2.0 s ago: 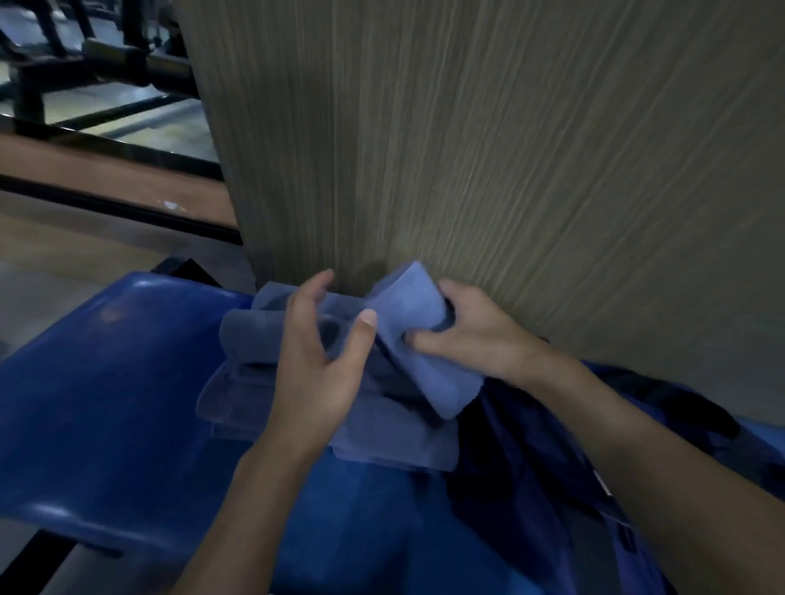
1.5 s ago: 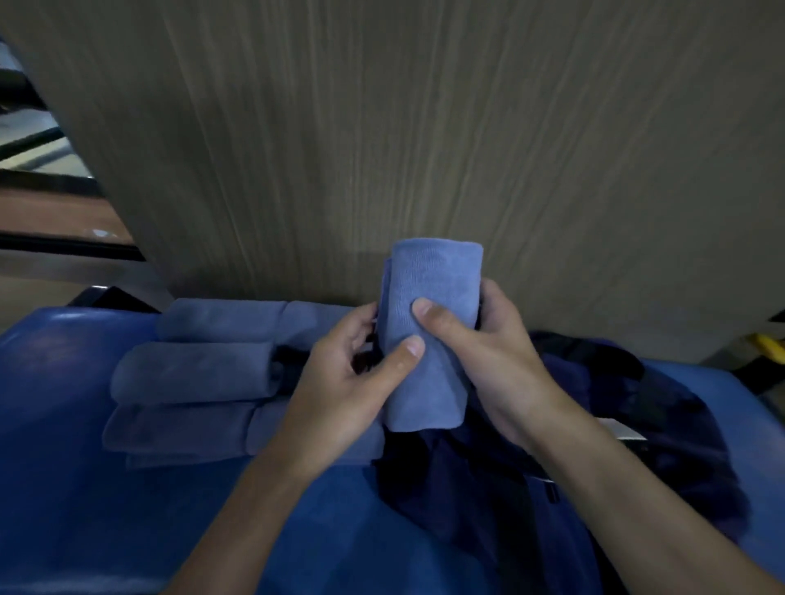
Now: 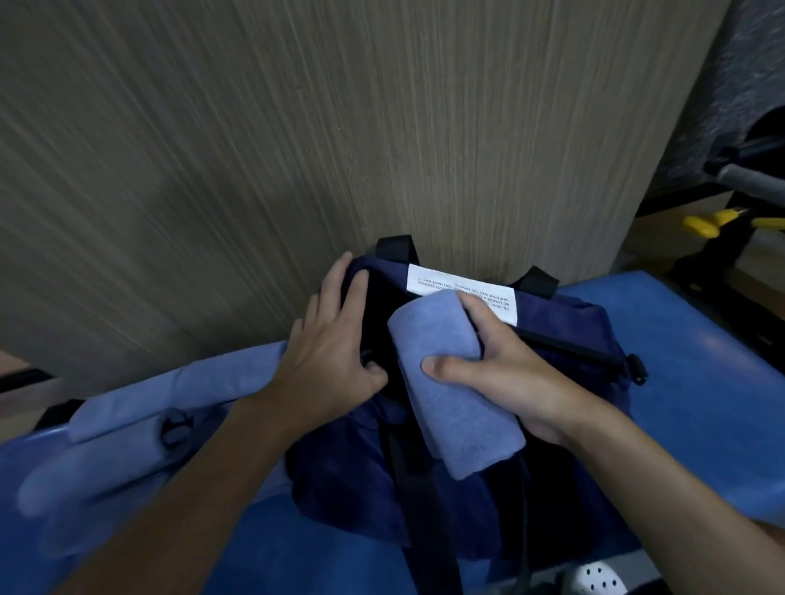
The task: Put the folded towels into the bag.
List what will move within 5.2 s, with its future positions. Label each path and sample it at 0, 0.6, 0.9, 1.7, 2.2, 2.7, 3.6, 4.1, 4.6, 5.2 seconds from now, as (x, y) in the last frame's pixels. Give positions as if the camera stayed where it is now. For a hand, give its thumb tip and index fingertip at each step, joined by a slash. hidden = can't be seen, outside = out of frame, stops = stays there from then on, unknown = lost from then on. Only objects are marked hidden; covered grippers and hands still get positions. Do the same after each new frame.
rolled blue towel: (454, 383) (466, 351) (452, 360) (368, 372) (353, 383) (343, 384) hidden hidden hidden hidden
rolled blue towel: (104, 464) (104, 464) (104, 464) (104, 464) (104, 464) (104, 464) (104, 464) (134, 457) (130, 468) (126, 477)
navy duffel bag: (460, 429) (464, 432) (466, 429) (459, 414) (463, 418) (462, 414) (450, 395) stops
left hand: (380, 365)/(371, 272) (386, 348)/(400, 302) (382, 322)/(390, 243) (326, 378)/(348, 281) (326, 400)/(346, 302) (319, 404)/(338, 307) (134, 467)/(150, 415) (71, 543)/(99, 493) (73, 535)/(54, 492) (82, 478)/(74, 423)
right hand: (424, 362)/(428, 296) (435, 327)/(459, 261) (418, 338)/(423, 304) (338, 376)/(378, 327) (329, 400)/(329, 352) (331, 413)/(337, 357) (177, 468)/(176, 456) (109, 455)/(144, 431) (105, 489)/(136, 427) (54, 450)/(80, 383)

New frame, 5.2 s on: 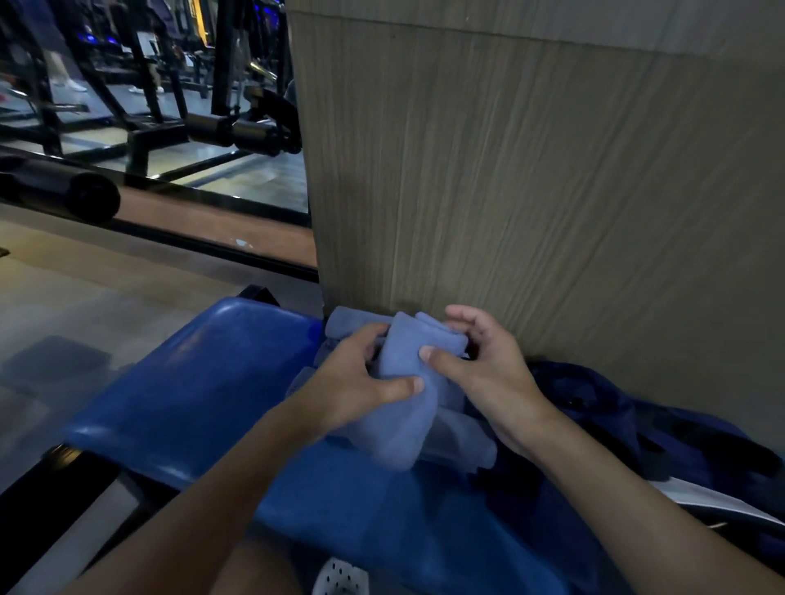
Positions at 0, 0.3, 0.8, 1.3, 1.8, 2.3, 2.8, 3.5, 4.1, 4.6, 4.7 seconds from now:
rolled blue towel: (406, 390) (428, 370) (438, 377) (444, 391) (521, 419) outside outside outside (740, 514) (640, 467) (639, 450)
navy duffel bag: (656, 478) (656, 478) (656, 478) (656, 478) (656, 478) (656, 478) (620, 514) (606, 507) stops
left hand: (423, 379)/(407, 332) (434, 354)/(433, 340) (436, 341)/(448, 343) (448, 343)/(457, 346) (555, 366)/(525, 340) (680, 493)/(659, 493) (647, 496)/(668, 470) (657, 514)/(616, 504) (697, 422)/(731, 341) (629, 424)/(673, 330) (626, 426)/(675, 332)
right hand: (421, 349)/(442, 309) (432, 375)/(442, 350) (444, 373)/(441, 352) (446, 379)/(456, 346) (540, 406)/(548, 358) outside outside outside outside (672, 444)/(659, 428) (673, 432)/(661, 417)

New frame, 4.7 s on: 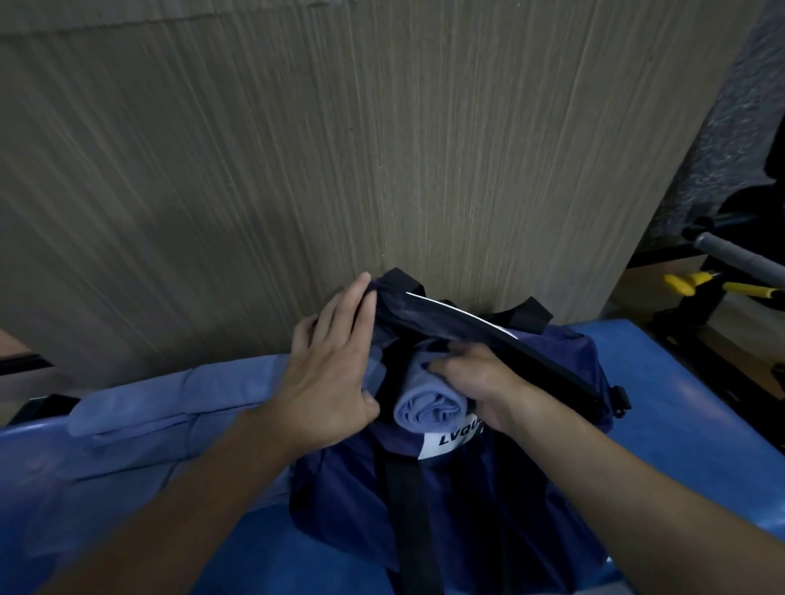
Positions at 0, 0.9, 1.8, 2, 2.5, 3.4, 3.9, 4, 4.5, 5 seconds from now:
rolled blue towel: (429, 393) (405, 389) (410, 395) (408, 388) (406, 395) hidden hidden hidden hidden hidden
rolled blue towel: (233, 384) (233, 384) (233, 384) (233, 384) (233, 384) (233, 384) (246, 380) (248, 382) (231, 347) (389, 377)
navy duffel bag: (451, 448) (458, 452) (460, 460) (460, 457) (463, 463) (465, 439) stops
left hand: (373, 392)/(369, 287) (367, 412)/(379, 310) (362, 404)/(388, 323) (359, 397)/(368, 312) (358, 427)/(369, 337) (215, 462)/(237, 434) (197, 479)/(188, 438) (199, 480)/(188, 439) (165, 432)/(174, 409) (356, 355)/(367, 352)
right hand: (428, 370)/(423, 359) (409, 401)/(426, 352) (397, 422)/(403, 374) (387, 422)/(399, 373) (389, 430)/(400, 374) (269, 478)/(260, 462) (228, 385)/(239, 344) (222, 407)/(237, 360) (203, 365)/(230, 329) (355, 395)/(383, 352)

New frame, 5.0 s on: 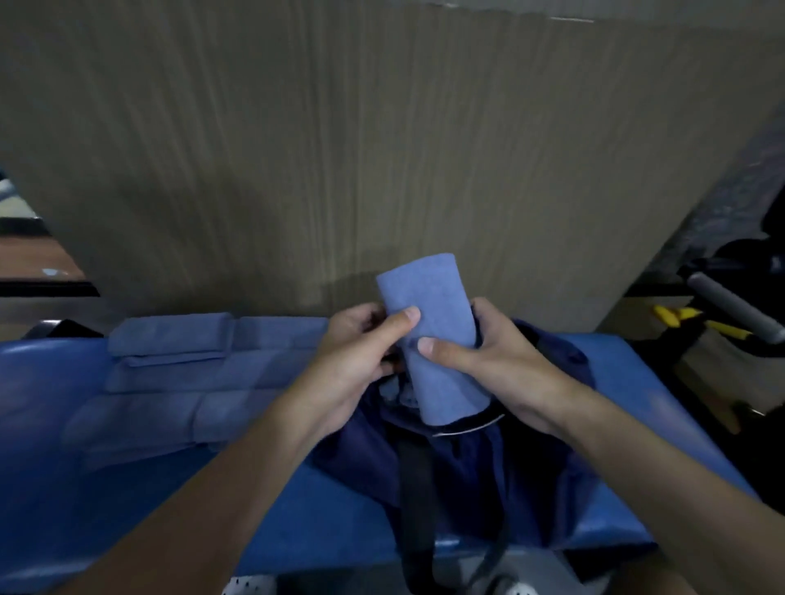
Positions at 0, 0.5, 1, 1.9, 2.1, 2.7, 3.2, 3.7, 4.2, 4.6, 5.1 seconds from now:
rolled blue towel: (434, 339) (445, 381) (473, 423) (473, 365) (475, 373) (473, 377) (472, 378) (475, 378) (470, 381) (472, 378) (475, 372)
navy duffel bag: (460, 442) (446, 426) (446, 421) (450, 423) (448, 428) (450, 427) (450, 426) (453, 427) stops
left hand: (413, 313)/(417, 315) (441, 336)/(443, 351) (483, 368)/(473, 390) (476, 328)/(459, 338) (483, 356)/(474, 347) (484, 391)/(477, 353) (492, 377)/(476, 339) (503, 412)/(497, 366) (489, 393)/(482, 354) (494, 396)/(484, 358) (493, 403)/(482, 385)
right hand: (416, 343)/(433, 316) (529, 428)/(500, 406) (567, 373)/(543, 313) (572, 356)/(547, 289) (571, 360)/(548, 294) (570, 367)/(547, 300) (565, 367)/(544, 300) (563, 367)/(543, 300) (566, 381)/(544, 312) (552, 388)/(545, 316) (552, 402)/(536, 332)

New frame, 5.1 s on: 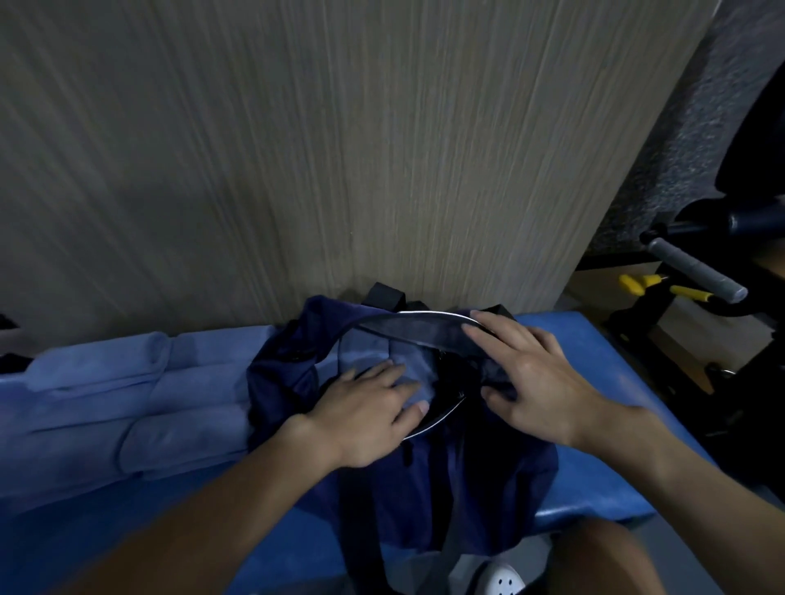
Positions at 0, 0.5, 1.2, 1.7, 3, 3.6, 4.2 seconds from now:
rolled blue towel: (98, 362) (98, 362) (103, 363) (83, 368) (423, 393) (419, 424) (466, 403)
navy duffel bag: (405, 427) (306, 360) (306, 360) (306, 360) (405, 425) (399, 431) (398, 432)
left hand: (425, 401)/(421, 381) (192, 394)/(213, 385) (60, 411)/(63, 362) (49, 413)/(56, 381) (422, 349)/(437, 371) (417, 380)/(425, 404) (453, 361)/(458, 378)
right hand: (484, 393)/(463, 322) (285, 403)/(257, 346) (123, 342)/(168, 333) (86, 364)/(122, 348) (492, 423)/(479, 393) (502, 404)/(497, 342) (499, 435)/(512, 323)

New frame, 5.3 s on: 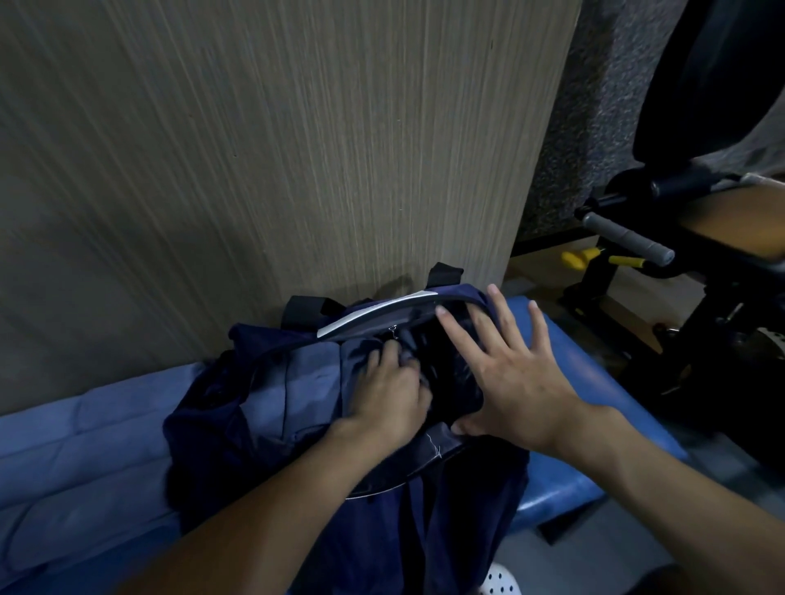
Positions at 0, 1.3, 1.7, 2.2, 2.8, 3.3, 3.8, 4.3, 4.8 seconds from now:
rolled blue towel: (399, 368) (416, 377) (414, 375) (330, 445) (330, 445) (330, 445) hidden hidden hidden
rolled blue towel: (86, 515) (86, 515) (86, 515) (86, 515) (86, 515) (83, 546) (26, 433) (301, 368) (418, 388)
navy duffel bag: (356, 448) (354, 448) (356, 450) (350, 457) (350, 457) (350, 457) (350, 457) (350, 457) (363, 476)
left hand: (421, 378)/(416, 365) (423, 409)/(422, 358) (429, 406)/(426, 363) (280, 395)/(300, 391) (3, 539)/(35, 511) outside/(22, 525) outside/(38, 403) (264, 321)/(276, 315) (297, 401)/(310, 393)
right hand: (448, 431)/(445, 303) (453, 418)/(458, 295) (454, 416)/(457, 301) (373, 396)/(381, 398) (77, 498)/(106, 493) (71, 574)/(109, 508) (13, 440)/(39, 426) (262, 359)/(325, 260) (395, 370)/(425, 287)

